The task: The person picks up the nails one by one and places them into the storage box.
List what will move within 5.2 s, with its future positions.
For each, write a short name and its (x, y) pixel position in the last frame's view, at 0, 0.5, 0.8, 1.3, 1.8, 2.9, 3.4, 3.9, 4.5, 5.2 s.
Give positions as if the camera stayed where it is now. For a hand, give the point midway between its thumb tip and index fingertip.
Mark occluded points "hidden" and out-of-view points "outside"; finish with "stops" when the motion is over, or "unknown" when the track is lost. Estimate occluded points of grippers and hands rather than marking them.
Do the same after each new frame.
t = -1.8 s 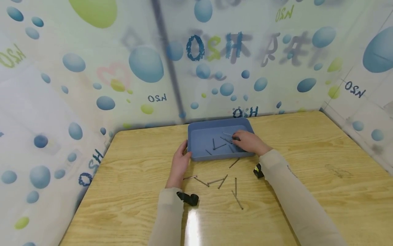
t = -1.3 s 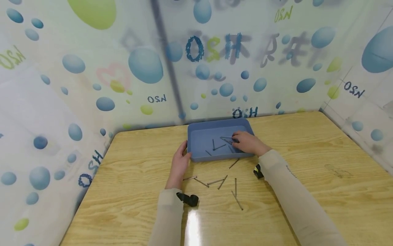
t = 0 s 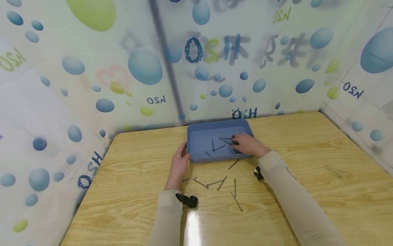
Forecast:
right hand: (229, 143) (227, 145) (227, 145) (226, 143) (227, 154) (227, 165) (228, 166) (230, 167) (237, 166) (231, 172)

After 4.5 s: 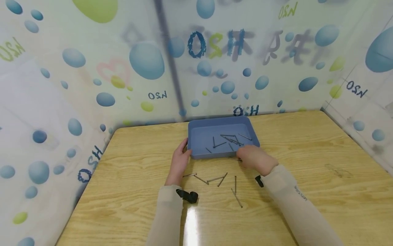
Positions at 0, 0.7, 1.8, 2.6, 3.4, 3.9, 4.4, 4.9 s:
dark metal nail: (239, 160) (234, 166) (235, 167) (223, 161) (222, 149) (229, 142) stops
right hand: (238, 163) (232, 169) (232, 170) (224, 160) (224, 148) (226, 143) (226, 151) (223, 150)

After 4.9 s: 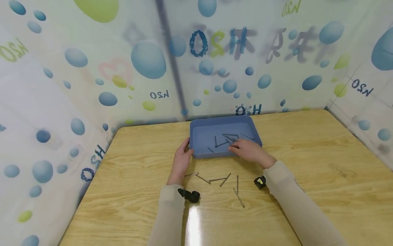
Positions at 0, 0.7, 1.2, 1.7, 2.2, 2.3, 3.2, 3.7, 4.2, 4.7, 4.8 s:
right hand: (225, 149) (225, 151) (226, 152) (226, 150) (226, 149) (226, 149) (224, 148) (225, 147) (223, 144) (215, 154) (214, 157)

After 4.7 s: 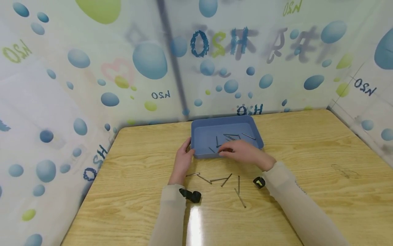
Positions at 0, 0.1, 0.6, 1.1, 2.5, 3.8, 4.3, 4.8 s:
long steel nail: (227, 180) (227, 180) (227, 180) (225, 182) (222, 178) (222, 165) (220, 147) (221, 143)
long steel nail: (219, 180) (219, 180) (219, 180) (219, 180) (215, 178) (218, 163) stops
right hand: (216, 154) (215, 157) (218, 170) (223, 179) (226, 177) (221, 164) (218, 151) (219, 143)

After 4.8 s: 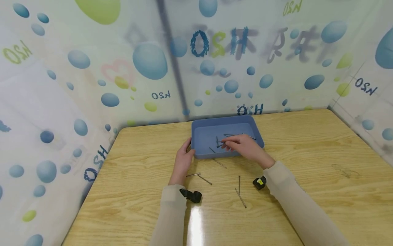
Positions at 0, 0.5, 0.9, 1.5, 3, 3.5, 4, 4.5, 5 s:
long steel nail: (222, 143) (221, 139) (216, 142) stops
right hand: (220, 143) (220, 139) (215, 142) (212, 147) (212, 148) (212, 147) (215, 141) (220, 145) (218, 159)

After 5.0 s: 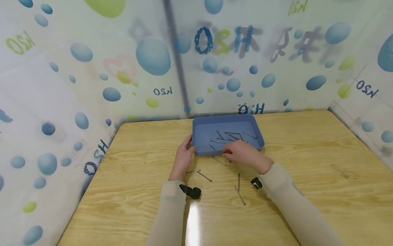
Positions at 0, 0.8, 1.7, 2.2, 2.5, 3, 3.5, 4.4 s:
long steel nail: (219, 161) (218, 159) (213, 175) (213, 176) (214, 179) (215, 176) (218, 169) (227, 158)
right hand: (219, 156) (219, 162) (211, 170) (212, 175) (213, 177) (216, 176) (213, 171) (217, 153)

